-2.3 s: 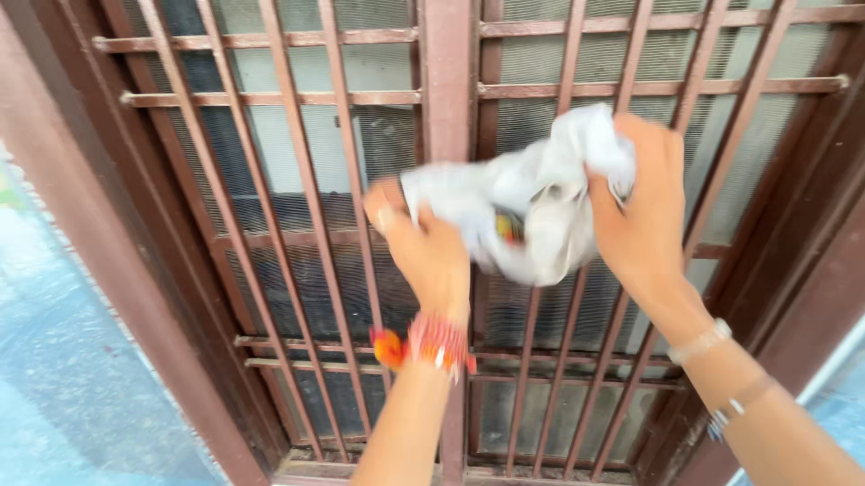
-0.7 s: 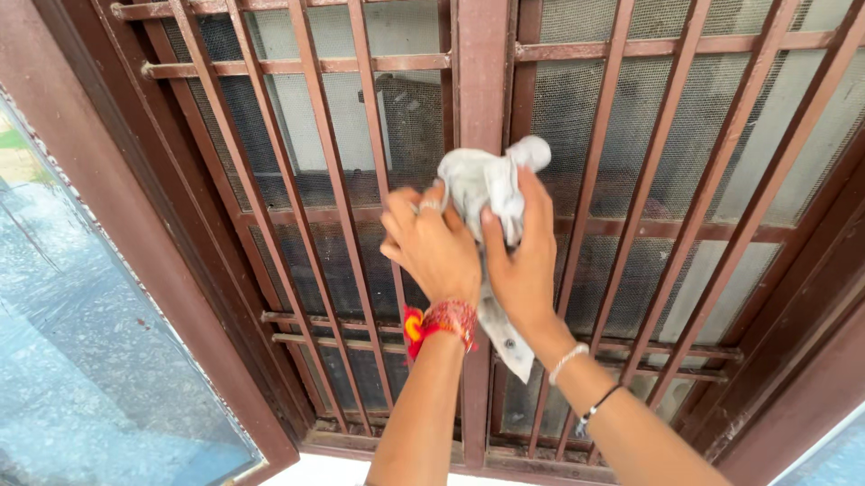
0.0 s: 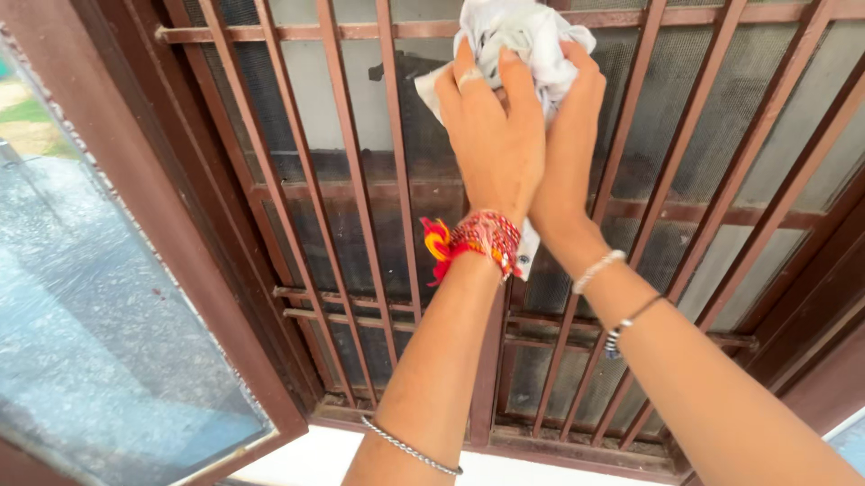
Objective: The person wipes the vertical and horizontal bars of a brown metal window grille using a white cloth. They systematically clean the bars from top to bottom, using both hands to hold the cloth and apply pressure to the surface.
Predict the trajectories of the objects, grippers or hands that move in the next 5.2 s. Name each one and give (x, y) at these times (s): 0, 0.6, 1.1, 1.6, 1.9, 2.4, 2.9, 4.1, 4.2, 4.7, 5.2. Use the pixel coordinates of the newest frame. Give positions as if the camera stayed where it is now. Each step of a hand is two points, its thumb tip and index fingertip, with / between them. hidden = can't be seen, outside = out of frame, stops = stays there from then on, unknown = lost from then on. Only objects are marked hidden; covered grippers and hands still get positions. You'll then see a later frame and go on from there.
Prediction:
white cloth: (516, 57) (499, 218) (501, 115) (491, 240) (496, 213) (506, 143) (497, 277) (484, 309) (484, 276) (497, 148) (499, 180)
left hand: (511, 73)/(470, 48) (489, 245)/(465, 209) (531, 146)/(482, 88) (505, 265)/(460, 228) (506, 221)/(459, 194) (500, 190)/(519, 136) (496, 339)/(490, 277) (486, 351)/(459, 304) (492, 315)/(450, 267) (498, 205)/(487, 141) (488, 230)/(494, 185)
right hand: (508, 101)/(557, 62) (493, 259)/(530, 211) (510, 168)/(548, 123) (492, 300)/(499, 258) (506, 242)/(523, 210) (488, 203)/(519, 134) (514, 340)/(513, 262) (517, 354)/(494, 302) (509, 338)/(500, 279) (526, 219)/(522, 145) (521, 239)/(522, 179)

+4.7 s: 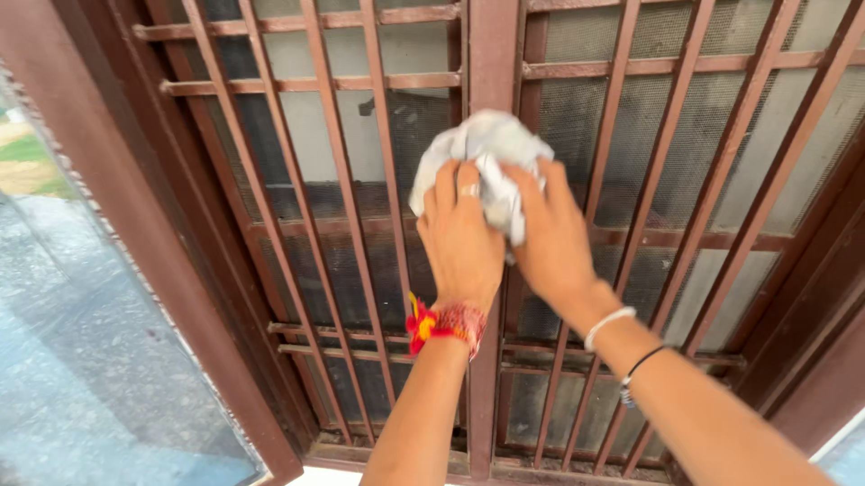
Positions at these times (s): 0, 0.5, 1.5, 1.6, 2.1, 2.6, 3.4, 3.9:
white cloth: (485, 169) (489, 198) (483, 293) (484, 256) (476, 283) (483, 261) (453, 351) (430, 354)
left hand: (488, 222)/(476, 162) (480, 246)/(484, 203) (467, 320)/(477, 281) (465, 292)/(475, 246) (467, 323)/(454, 265) (453, 294)/(456, 263) (425, 371)/(436, 328) (403, 362)/(419, 332)
right hand: (515, 234)/(509, 166) (510, 253)/(509, 197) (507, 333)/(492, 280) (507, 299)/(495, 237) (493, 332)/(483, 272) (504, 306)/(492, 239) (448, 402)/(469, 328) (416, 380)/(442, 347)

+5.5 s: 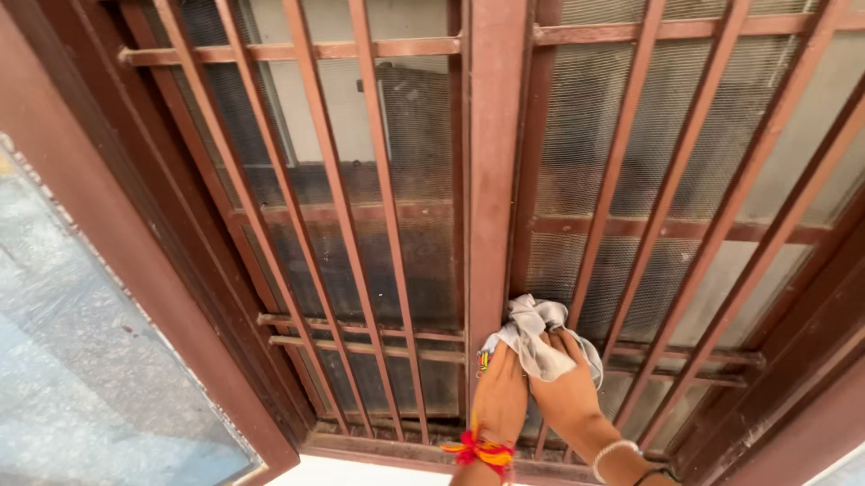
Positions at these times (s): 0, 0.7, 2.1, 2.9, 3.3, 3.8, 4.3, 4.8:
white cloth: (535, 337) (538, 325) (525, 317) (530, 275) (530, 324) (524, 332) (524, 327) (539, 302)
left hand: (516, 376)/(521, 340) (503, 353)/(512, 334) (555, 181)/(582, 124) (553, 190)/(562, 135) (543, 229)/(550, 184) (543, 228)/(545, 192) (541, 228)/(539, 195) (541, 220)/(544, 189)
right hand: (536, 370)/(525, 339) (553, 364)/(530, 333) (510, 340)/(527, 286) (503, 298)/(543, 249) (505, 335)/(543, 282) (509, 351)/(532, 309) (510, 346)/(527, 293) (539, 286)/(538, 254)

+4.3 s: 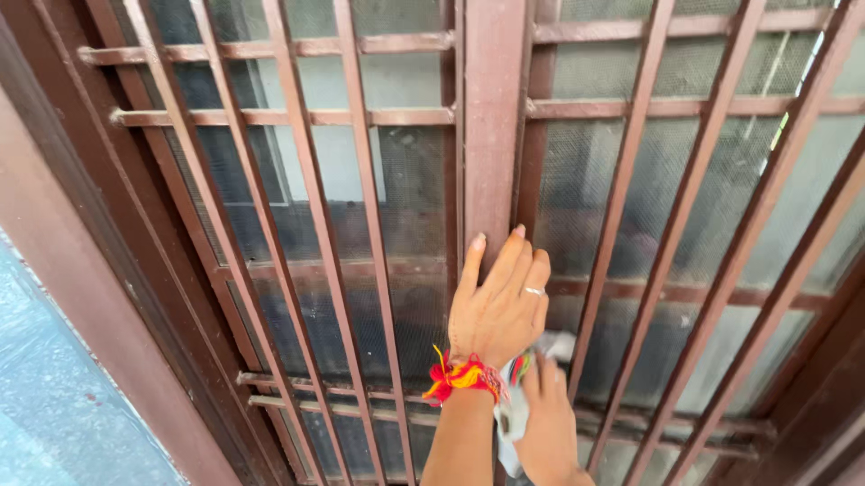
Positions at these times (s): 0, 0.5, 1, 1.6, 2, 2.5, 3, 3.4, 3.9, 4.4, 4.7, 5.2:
white cloth: (523, 386) (538, 361) (524, 372) (613, 259) (593, 206) (572, 326) (584, 208) (582, 260) (589, 195) (603, 204) (635, 272) (661, 143)
left hand: (538, 286)/(535, 252) (538, 278)/(540, 246) (524, 272)/(553, 224) (527, 280)/(555, 225) (522, 273)/(543, 237) (527, 283)/(533, 265) (526, 284)/(529, 266) (532, 292)/(527, 270) (551, 278)/(548, 252) (666, 250)/(592, 211) (596, 258)/(568, 223) (682, 181)/(630, 179)
right hand: (509, 407)/(526, 350) (538, 344)/(536, 309) (508, 378)/(525, 327) (629, 286)/(613, 241) (596, 263)/(600, 214) (576, 375)/(580, 334) (588, 259)/(599, 209) (580, 314)/(589, 267) (567, 242)/(598, 199) (577, 317)/(598, 274) (667, 329)/(725, 296) (708, 180)/(783, 150)

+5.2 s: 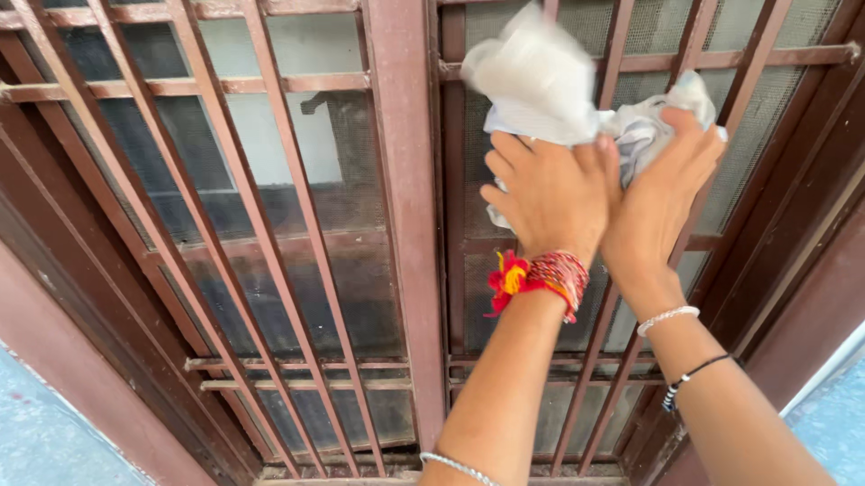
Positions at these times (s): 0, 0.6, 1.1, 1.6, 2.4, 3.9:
white cloth: (568, 111) (552, 258) (537, 328) (563, 239) (519, 219) (496, 348)
left hand: (586, 146)/(545, 146) (540, 224)/(546, 236) (536, 309)/(540, 316) (551, 240)/(543, 227) (563, 225)/(544, 198) (526, 307)/(521, 288)
right hand: (610, 144)/(669, 114) (605, 258)/(627, 264) (590, 315)/(609, 315) (624, 234)/(666, 199) (560, 235)/(584, 234) (538, 354)/(555, 350)

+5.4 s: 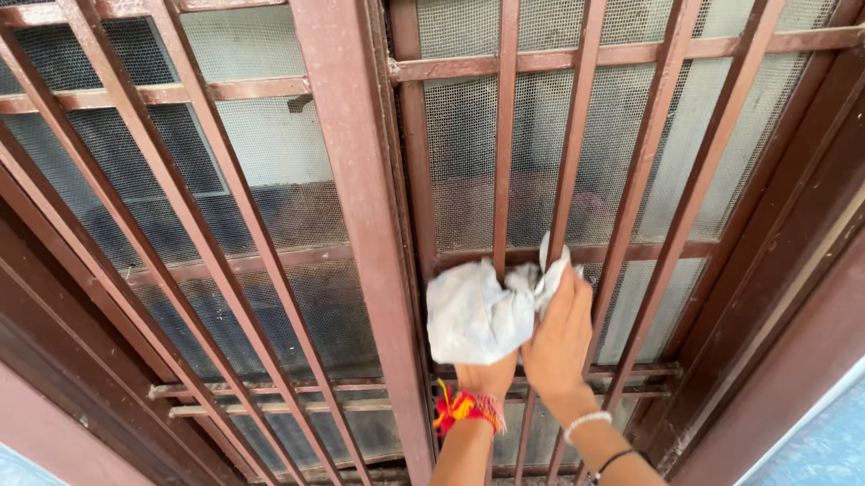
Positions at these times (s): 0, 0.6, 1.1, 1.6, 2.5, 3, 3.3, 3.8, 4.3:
white cloth: (492, 311) (487, 369) (464, 417) (330, 153) (360, 301) (327, 190) (339, 211) (373, 342) (340, 212)
left hand: (520, 298)/(503, 288) (533, 376)/(510, 370) (463, 372)/(428, 378) (258, 127)/(210, 74) (379, 297)/(339, 293) (340, 179)/(271, 133) (350, 209)/(316, 180) (379, 345)/(356, 325) (351, 212)/(315, 183)
right hand: (526, 304)/(565, 264) (538, 367)/(552, 345) (499, 393)/(527, 395) (428, 186)/(430, 101) (376, 342)/(411, 280) (390, 210)/(408, 143) (392, 241)/(395, 189) (406, 365)/(417, 316) (385, 237)/(396, 181)

